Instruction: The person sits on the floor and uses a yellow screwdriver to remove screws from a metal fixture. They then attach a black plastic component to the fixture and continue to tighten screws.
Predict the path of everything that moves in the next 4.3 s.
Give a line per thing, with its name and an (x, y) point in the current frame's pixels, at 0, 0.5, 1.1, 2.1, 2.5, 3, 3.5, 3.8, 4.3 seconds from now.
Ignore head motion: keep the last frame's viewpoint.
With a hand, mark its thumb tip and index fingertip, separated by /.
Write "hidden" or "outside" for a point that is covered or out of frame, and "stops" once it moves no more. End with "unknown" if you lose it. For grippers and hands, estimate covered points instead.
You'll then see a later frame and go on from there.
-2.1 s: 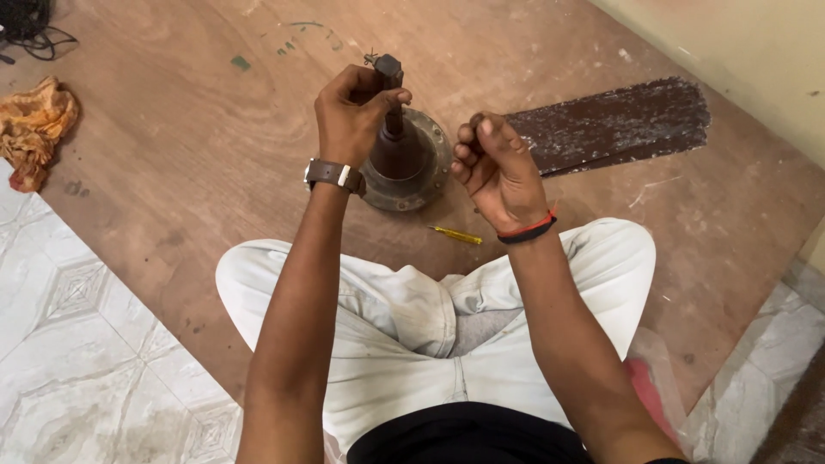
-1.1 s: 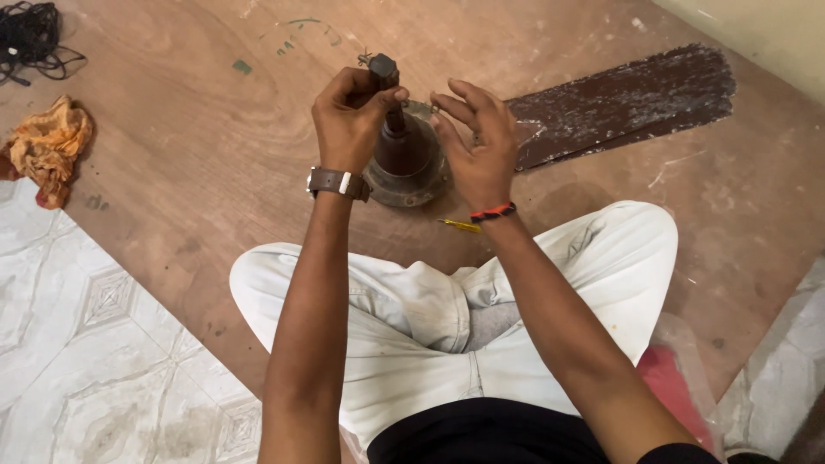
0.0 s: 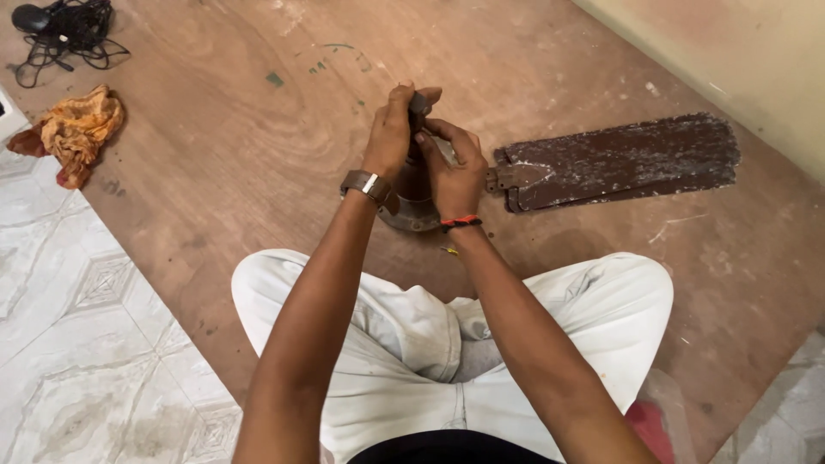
small metal nut: (486, 233) (486, 233) (487, 236) (480, 180) (470, 187) (460, 197) (426, 142) stops
left hand: (402, 79)/(435, 93) (387, 83)/(437, 107) (390, 88)/(437, 111) (391, 80)/(439, 106) (395, 81)/(443, 108) (399, 88)/(446, 116) stops
right hand: (422, 137)/(431, 120) (531, 211)/(537, 207) (488, 234)/(489, 229) (531, 199)/(518, 175) (506, 206)/(501, 184) (472, 214)/(474, 196) (435, 154)/(438, 138) (434, 154)/(439, 138) (441, 154)/(441, 141)

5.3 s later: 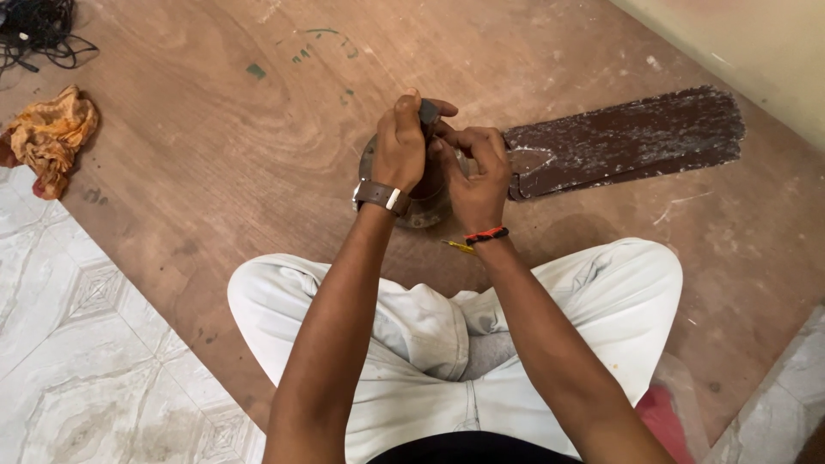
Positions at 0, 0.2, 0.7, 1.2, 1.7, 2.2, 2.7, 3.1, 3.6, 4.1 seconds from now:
right hand: (438, 144)/(449, 139) (435, 150)/(447, 146) (440, 168)/(457, 132) (445, 173)/(464, 129) (448, 173)/(466, 121) (436, 184)/(446, 132) (430, 188)/(440, 141) (436, 175)/(452, 117) (435, 175)/(448, 122) (435, 170)/(446, 122)

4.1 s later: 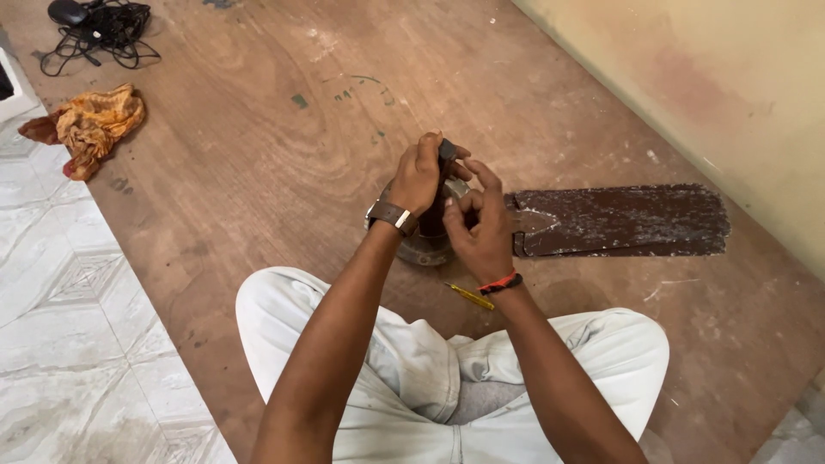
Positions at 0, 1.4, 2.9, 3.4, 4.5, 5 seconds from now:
yellow screwdriver: (469, 295) (469, 295) (509, 244) (487, 229) (490, 224) (484, 235)
left hand: (431, 128)/(464, 154) (406, 133)/(445, 146) (456, 147)/(445, 170) (455, 152)/(444, 169) (471, 164)/(462, 175) (473, 166)/(463, 175)
right hand: (451, 209)/(469, 169) (488, 294)/(489, 284) (507, 247)/(515, 235) (489, 228)/(496, 218) (490, 232)/(490, 207) (488, 236)/(484, 214)

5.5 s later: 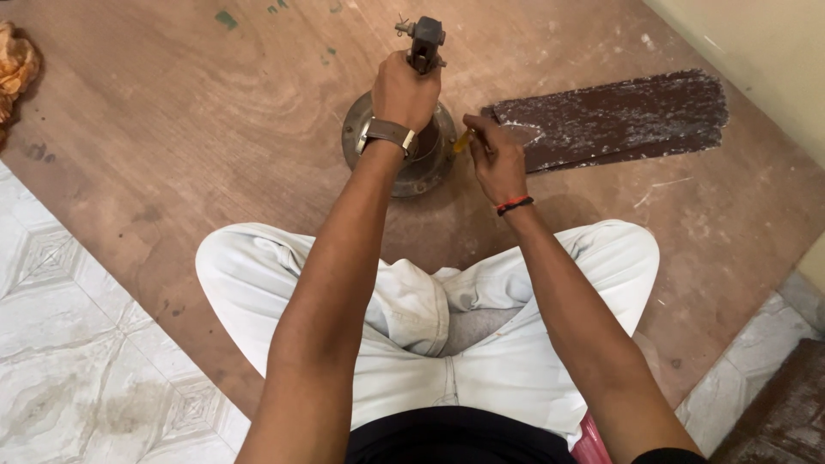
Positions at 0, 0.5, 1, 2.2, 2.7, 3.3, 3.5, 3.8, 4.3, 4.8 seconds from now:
left hand: (439, 61)/(428, 76) (440, 63)/(431, 80) (435, 59)/(427, 71) (425, 65)/(423, 70) (425, 62)/(421, 71) (422, 56)/(419, 69) (423, 56)/(423, 65) (424, 55)/(420, 71) (425, 59)/(419, 75) (424, 59)/(411, 48)
right hand: (472, 137)/(468, 117) (469, 135)/(461, 124) (467, 141)/(455, 132) (465, 145)/(462, 128) (465, 146)/(461, 133) (470, 140)/(465, 118) stops

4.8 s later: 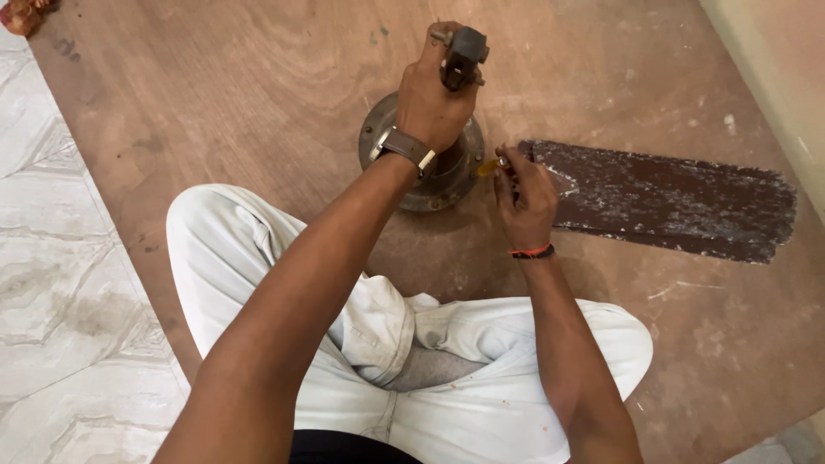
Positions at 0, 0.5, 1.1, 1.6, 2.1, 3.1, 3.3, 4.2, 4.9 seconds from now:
left hand: (475, 68)/(466, 50) (472, 78)/(481, 80) (470, 79)/(479, 86) stops

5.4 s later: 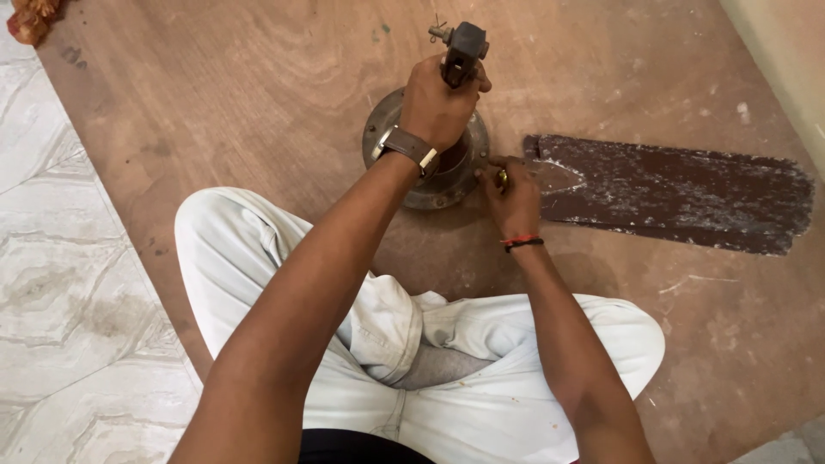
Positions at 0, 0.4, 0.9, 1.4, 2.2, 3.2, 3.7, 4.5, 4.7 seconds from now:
yellow screwdriver: (499, 177) (487, 179) (504, 174) (522, 205) (472, 229) (525, 177) (506, 162) (498, 166) (496, 164)
small dark screw: (482, 170) (476, 170) (487, 164) (523, 151) hidden (464, 239) stops
left hand: (476, 74)/(482, 78) (474, 75)/(479, 78) (474, 75)/(480, 79) (473, 72)/(480, 78) (433, 41)/(440, 62) (475, 63)/(471, 75) (481, 71)/(473, 80) (483, 84)/(478, 87) (483, 83)/(478, 86)
right hand: (487, 171)/(496, 161) (476, 175)/(480, 168) (489, 165)/(487, 164) (532, 154)/(513, 154) (470, 238)/(467, 228) (533, 175)/(533, 171) (511, 163)/(513, 153) (501, 170)/(503, 146) (497, 168)/(506, 139)

